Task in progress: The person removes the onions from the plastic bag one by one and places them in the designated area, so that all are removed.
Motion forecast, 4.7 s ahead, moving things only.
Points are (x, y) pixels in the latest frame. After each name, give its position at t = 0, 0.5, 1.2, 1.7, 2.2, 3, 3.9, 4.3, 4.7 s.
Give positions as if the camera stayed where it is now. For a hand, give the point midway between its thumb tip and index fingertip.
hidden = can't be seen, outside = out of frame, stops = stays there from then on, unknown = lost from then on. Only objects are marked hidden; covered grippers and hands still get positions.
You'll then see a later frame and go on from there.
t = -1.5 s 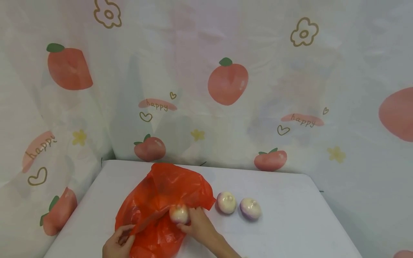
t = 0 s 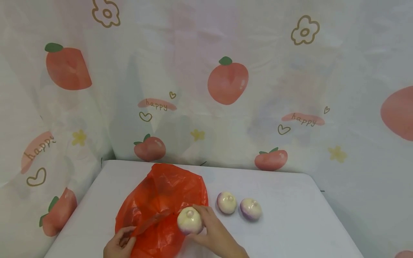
white and purple onion: (190, 221) (204, 214) (223, 205) (227, 205) (232, 204) (241, 205) (257, 205) (263, 207) (270, 207)
right hand: (197, 219) (211, 213) (231, 205) (236, 203) (242, 202) (249, 203) (267, 203) (272, 204) (279, 205)

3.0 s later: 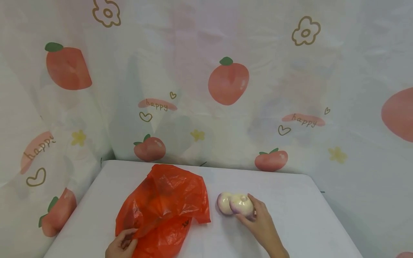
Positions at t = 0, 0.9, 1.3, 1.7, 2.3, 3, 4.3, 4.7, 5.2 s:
white and purple onion: (241, 206) (258, 206) (263, 208) (271, 207) (277, 212) (275, 215) (277, 217) stops
right hand: (250, 204) (267, 204) (273, 205) (279, 206) (286, 212) (284, 214) (270, 202) (254, 200) (234, 203)

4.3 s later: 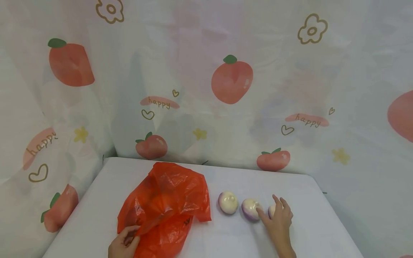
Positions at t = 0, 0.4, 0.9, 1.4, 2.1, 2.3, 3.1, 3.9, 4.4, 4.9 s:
right hand: (272, 202) (256, 200) (236, 203) (217, 212) (194, 221) (188, 220) (178, 213) (172, 203) unknown

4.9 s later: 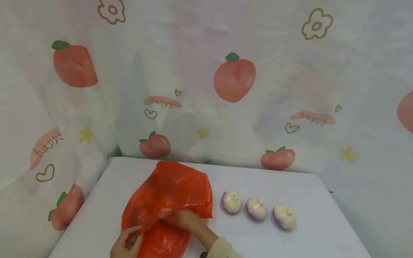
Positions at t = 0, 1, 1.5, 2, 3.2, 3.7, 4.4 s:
white and purple onion: hidden (171, 201) (177, 205) (180, 212) (187, 215) (192, 217) (201, 216)

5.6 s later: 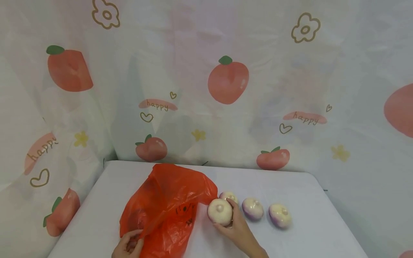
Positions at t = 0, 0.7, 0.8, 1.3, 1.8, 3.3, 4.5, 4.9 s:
white and purple onion: (220, 212) (230, 209) (231, 209) (247, 204) (259, 205) (298, 210) (305, 222) (304, 221)
right hand: (227, 211) (238, 207) (239, 207) (255, 202) (268, 202) (309, 209) (314, 223) (315, 223)

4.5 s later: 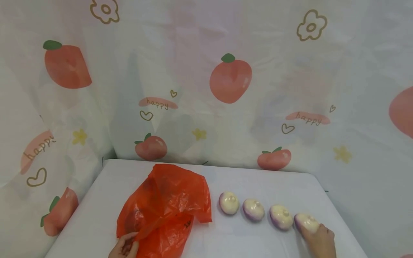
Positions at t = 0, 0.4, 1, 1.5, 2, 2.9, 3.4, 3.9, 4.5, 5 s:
right hand: (315, 225) (317, 225) (318, 230) (318, 226) (309, 215) (281, 210) (260, 210) (231, 217) (213, 223) (201, 225)

